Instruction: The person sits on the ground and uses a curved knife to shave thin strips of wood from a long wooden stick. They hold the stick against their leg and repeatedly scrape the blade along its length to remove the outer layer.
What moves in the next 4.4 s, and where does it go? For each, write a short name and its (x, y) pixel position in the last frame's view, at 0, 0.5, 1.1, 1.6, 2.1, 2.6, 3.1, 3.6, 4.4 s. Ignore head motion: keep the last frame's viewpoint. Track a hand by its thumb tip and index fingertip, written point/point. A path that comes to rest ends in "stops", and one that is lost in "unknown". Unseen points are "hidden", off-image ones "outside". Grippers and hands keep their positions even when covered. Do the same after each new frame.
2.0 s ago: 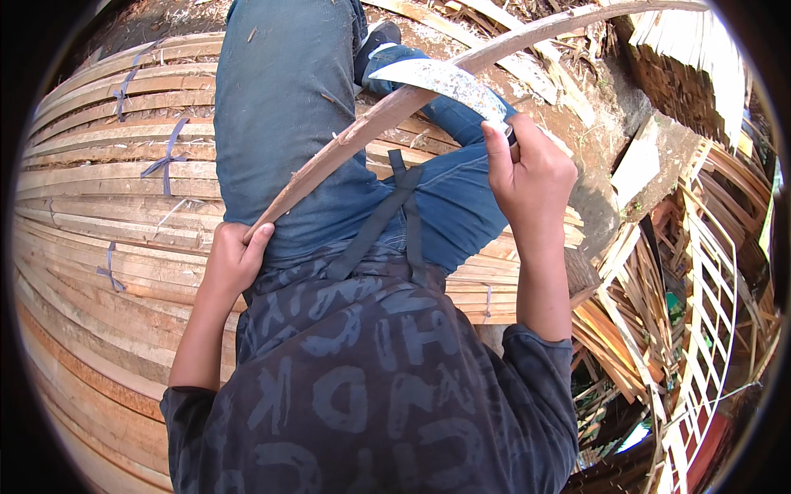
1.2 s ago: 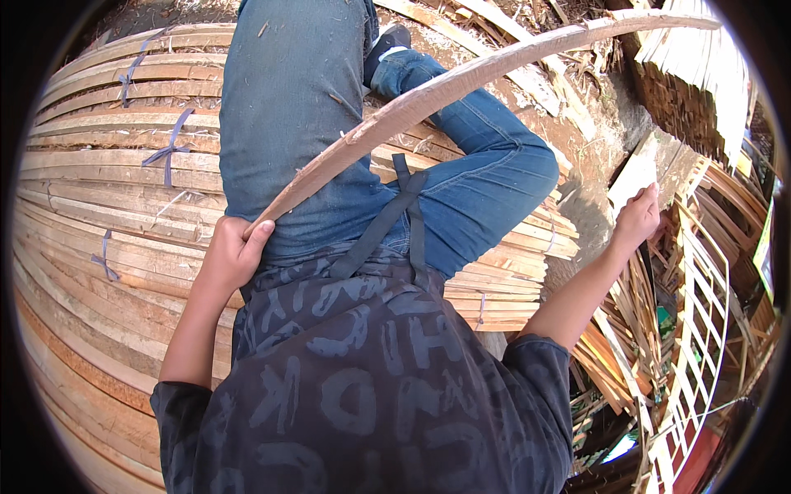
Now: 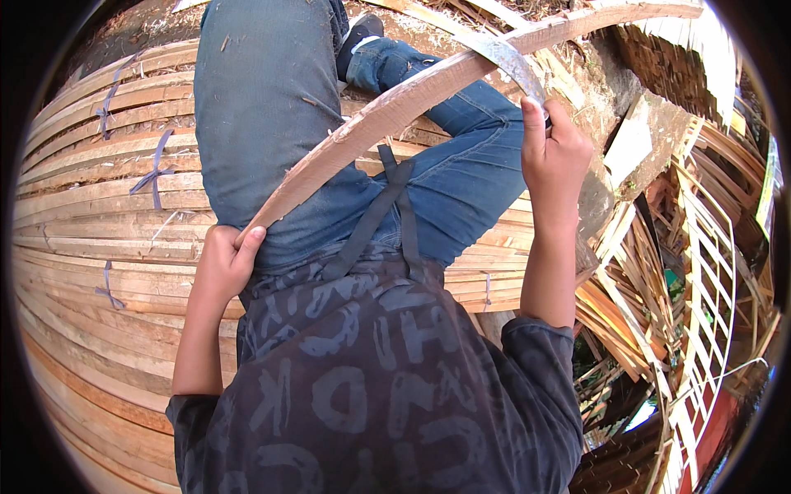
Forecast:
long flat wooden stick: (426, 89) (431, 87) (421, 84) (404, 91) (415, 84) (410, 82) (401, 74) (410, 66) (402, 78)
curved knife with wooden handle: (519, 69) (627, 84) (540, 50) (521, 63) (652, 111) (557, 48) (508, 59) (518, 51) (430, 114)
right hand: (518, 100)/(536, 122) (620, 105)/(613, 128) (540, 72)/(556, 96) (519, 87)/(542, 110) (638, 128)/(625, 142) (552, 62)/(566, 84) (509, 79)/(533, 97) (512, 67)/(523, 89) (439, 137)/(465, 141)

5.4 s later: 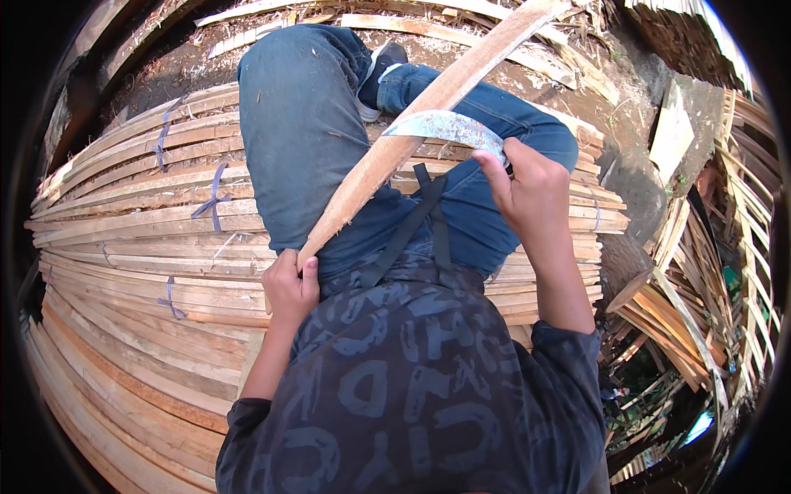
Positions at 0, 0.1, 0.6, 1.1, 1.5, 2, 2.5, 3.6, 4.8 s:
long flat wooden stick: (435, 99) (438, 94) (443, 112) (422, 118) (417, 106) (444, 104) (422, 100) (429, 111) (428, 111)
curved knife with wooden handle: (470, 131) (480, 123) (545, 89) (490, 118) (513, 79) (586, 60) (518, 59) (500, 81) (488, 112)
left hand: (314, 254)/(299, 268) (316, 255)/(300, 268) (322, 254)/(301, 269) (317, 253)/(300, 267) (318, 250)/(303, 266) (317, 249)/(299, 266) (316, 245)/(300, 266) (315, 243)/(298, 267) (299, 233)/(287, 268)
right hand: (474, 154)/(512, 169) (481, 147)/(519, 163) (538, 111)/(561, 133) (492, 138)/(526, 157) (513, 96)/(545, 108) (583, 86)/(585, 113) (513, 77)/(553, 89) (537, 79)/(570, 94) (503, 157)/(514, 134)

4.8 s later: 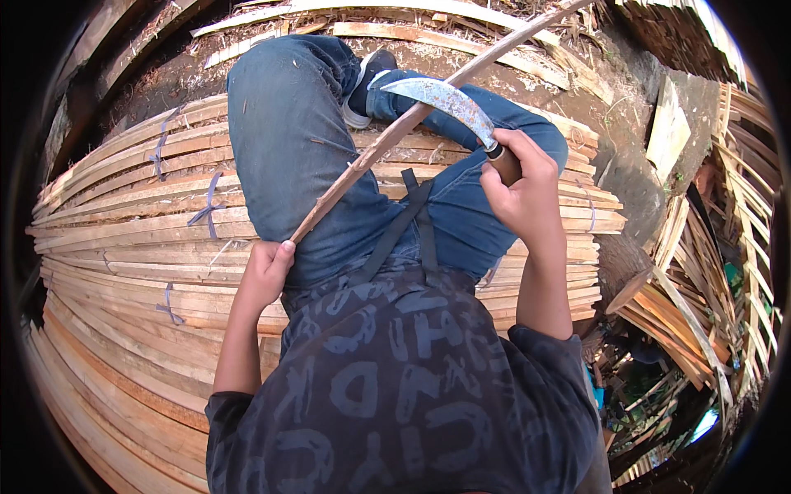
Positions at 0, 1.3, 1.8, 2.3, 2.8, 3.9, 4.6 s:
long flat wooden stick: (414, 116) (415, 129) (417, 133) (419, 131) (436, 131) (435, 126) (439, 121)
curved knife with wooden handle: (470, 114) (515, 104) (629, 101) (510, 117) (516, 119) (484, 152) (460, 153)
left hand: (289, 238)/(279, 273) (306, 245)/(282, 275) (306, 243)/(281, 276) (306, 244)/(286, 272) (306, 250)/(289, 270) (317, 250)/(286, 274) (314, 247)/(284, 274)
right hand: (486, 158)/(496, 134) (510, 156)/(524, 147) (614, 147)/(614, 130) (535, 158)/(501, 149) (504, 168)/(508, 148) (492, 184)/(506, 184) (474, 183)/(492, 189)

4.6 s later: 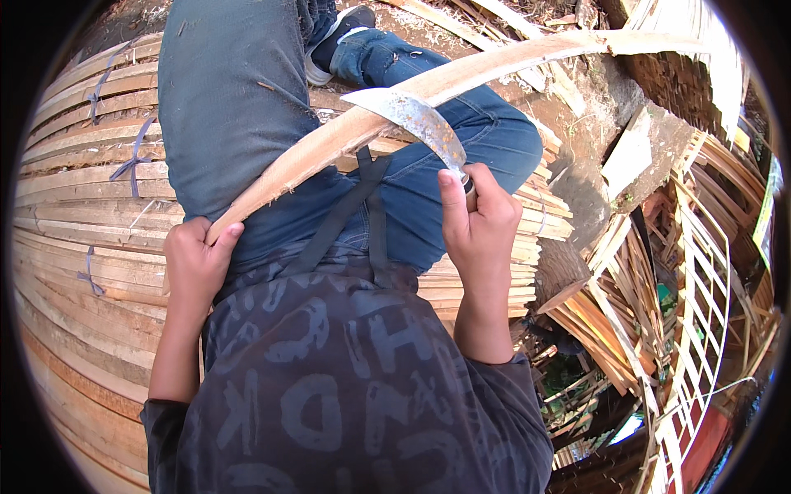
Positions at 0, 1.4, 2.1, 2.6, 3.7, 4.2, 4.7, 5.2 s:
long flat wooden stick: (414, 91) (409, 94) (390, 91) (393, 97) (402, 105) (396, 105) (382, 105) (384, 101)
curved knife with wooden handle: (438, 133) (559, 111) (529, 70) (481, 87) (569, 87) (540, 92) (497, 92) (506, 86)
right hand: (448, 171)/(465, 182) (542, 142)/(541, 166) (513, 102)/(527, 134) (481, 116)/(510, 145) (556, 112)/(561, 141) (529, 122)/(534, 148) (521, 117)/(534, 140) (525, 108)/(540, 133)

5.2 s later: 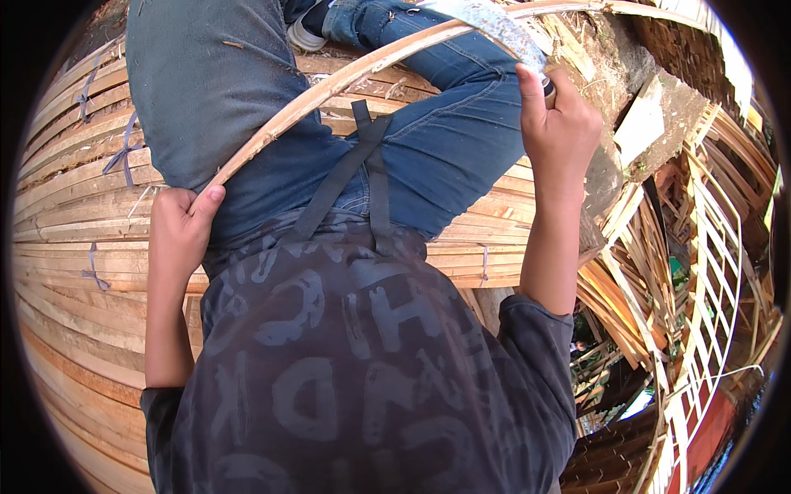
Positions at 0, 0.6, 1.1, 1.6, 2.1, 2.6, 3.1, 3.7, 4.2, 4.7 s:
long flat wooden stick: (383, 57) (397, 57) (382, 55) (366, 62) (360, 65) (359, 61) (352, 51) (357, 53) (352, 43) (336, 43)
curved knife with wooden handle: (517, 38) (617, 43) (469, 52) (441, 54) (446, 48) (452, 45) (505, 26) (440, 38) (478, 31) (438, 16)
left hand: (222, 183)/(188, 225) (221, 174)/(184, 222) (214, 173)/(184, 223) (214, 167)/(183, 223) (214, 171)/(181, 221) (214, 168)/(181, 224) (213, 166)/(186, 226) (206, 165)/(184, 226) (203, 165)/(185, 225) (209, 163)/(191, 228)
right hand: (539, 61)/(555, 89) (608, 66)/(606, 101) (437, 102)/(451, 100) (438, 95)/(453, 113) (444, 77)/(476, 105) (446, 69)/(483, 98) (517, 47)/(519, 85) (426, 57)/(454, 96) (458, 44)/(482, 87) (441, 22)/(473, 57)

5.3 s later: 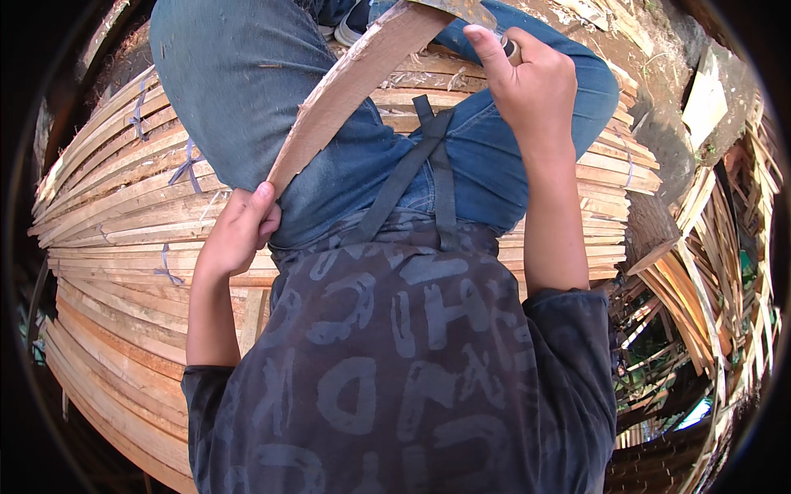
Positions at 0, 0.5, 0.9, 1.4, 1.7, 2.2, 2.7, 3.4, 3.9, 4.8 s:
long flat wooden stick: (382, 47) (372, 48) (379, 34) (369, 31) (376, 30) (383, 29) (392, 36) (409, 37) (396, 32) (375, 49)
curved knife with wooden handle: (477, 15) (517, 5) (501, 4) (550, 10) (576, 16) (550, 4) outside (548, 1) (578, 8) (411, 42)
right hand: (481, 21)/(516, 48) (514, 9)/(553, 36) (512, 10)/(548, 39) outside/(568, 20) (564, 6)/(572, 42) (525, 2)/(548, 31) (502, 7)/(531, 29) outside/(603, 16) (560, 1)/(576, 34) (409, 75)/(441, 81)

